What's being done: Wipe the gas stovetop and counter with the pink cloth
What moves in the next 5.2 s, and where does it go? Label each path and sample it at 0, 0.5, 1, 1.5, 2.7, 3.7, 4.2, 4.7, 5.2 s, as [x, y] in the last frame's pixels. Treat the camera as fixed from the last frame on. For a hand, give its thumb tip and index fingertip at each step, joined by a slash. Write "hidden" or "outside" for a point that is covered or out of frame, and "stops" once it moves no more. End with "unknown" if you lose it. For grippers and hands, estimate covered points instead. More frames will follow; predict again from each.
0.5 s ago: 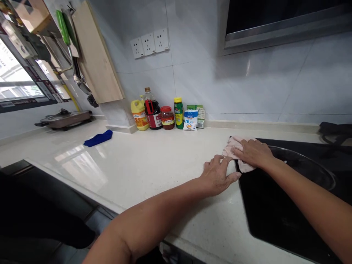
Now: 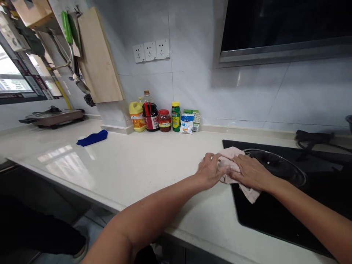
pink cloth: [234, 168] [271, 193] [284, 200] [262, 184] [247, 191] [243, 190] stops
left hand: [229, 167]/[222, 155] [234, 183]/[229, 173] [235, 185]/[229, 172] [235, 185]/[229, 168] [238, 179]/[229, 161] [249, 193]/[237, 169] [248, 195]/[237, 169] [246, 196]/[238, 171] [247, 196]/[238, 172]
right hand: [227, 170]/[232, 165] [261, 190]/[259, 179] [267, 191]/[263, 181] [251, 175]/[255, 171] [253, 190]/[242, 170] [245, 188]/[237, 173] [253, 196]/[238, 170] [249, 192]/[239, 173] [248, 191]/[240, 174]

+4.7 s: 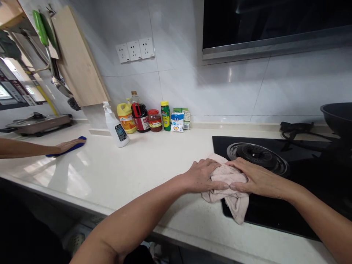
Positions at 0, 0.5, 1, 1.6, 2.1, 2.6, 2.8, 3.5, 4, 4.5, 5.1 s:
pink cloth: [227, 184] [228, 184] [227, 184] [227, 184] [227, 184] [227, 184] [227, 184] [228, 184] [228, 184] [220, 170] [209, 152]
left hand: [230, 189]/[224, 166] [230, 190]/[224, 167] [230, 190]/[224, 167] [231, 190]/[225, 166] [231, 190]/[224, 166] [230, 189]/[224, 166] [230, 189]/[224, 166] [230, 190]/[224, 165] [230, 189]/[225, 166] [219, 173]/[214, 157] [208, 162]/[202, 151]
right hand: [233, 186]/[225, 168] [232, 185]/[225, 169] [232, 185]/[225, 169] [232, 186]/[224, 169] [232, 186]/[224, 168] [232, 186]/[224, 168] [232, 186]/[224, 167] [232, 187]/[224, 168] [231, 190]/[223, 168] [218, 172]/[222, 159] [211, 156]/[215, 144]

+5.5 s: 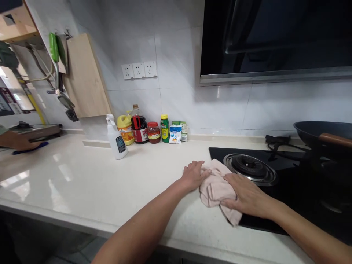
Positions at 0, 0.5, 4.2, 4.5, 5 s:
pink cloth: [219, 188] [241, 204] [269, 185] [241, 215] [294, 221]
left hand: [211, 171]/[204, 163] [211, 167]/[207, 163] [213, 171]/[212, 172] [213, 173]/[212, 176] [218, 178]/[216, 179]
right hand: [223, 200]/[222, 183] [243, 202]/[235, 191] [278, 192]/[274, 185] [261, 233]/[249, 215] unknown

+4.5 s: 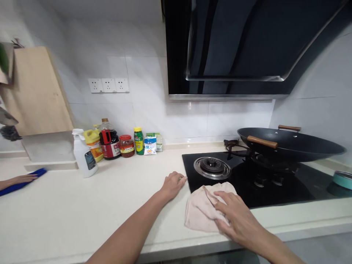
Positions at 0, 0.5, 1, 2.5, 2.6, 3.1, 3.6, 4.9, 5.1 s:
pink cloth: [208, 208] [241, 201] [273, 195] [184, 179] [186, 172] [181, 158] [179, 170] [170, 160] [168, 163]
left hand: [186, 178]/[186, 180] [189, 181]/[189, 182] [192, 183]/[191, 184] [189, 177]/[185, 172] [188, 171]/[183, 167] [184, 154]/[179, 154] [181, 170]/[179, 166] [172, 157]/[168, 155] [169, 160]/[165, 157]

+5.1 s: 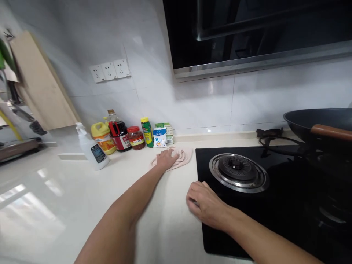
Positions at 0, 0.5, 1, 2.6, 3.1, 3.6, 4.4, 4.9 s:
pink cloth: [176, 158] [152, 193] [151, 216] [84, 260] outside outside outside outside
left hand: [177, 155]/[173, 151] [151, 191]/[151, 184] [150, 213]/[150, 202] outside/[68, 245] outside outside outside outside
right hand: [190, 200]/[192, 206] [196, 189]/[195, 196] [194, 193]/[194, 199] outside/[278, 260] unknown

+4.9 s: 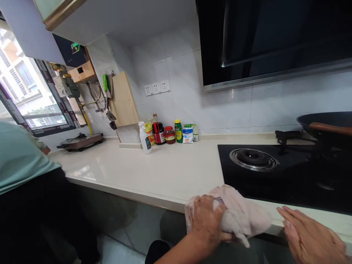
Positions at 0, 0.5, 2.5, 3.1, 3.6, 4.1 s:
pink cloth: [228, 213] [263, 217] outside [226, 212] [333, 236] outside
left hand: [233, 240]/[222, 206] [269, 236]/[263, 213] [207, 189]/[209, 183] stops

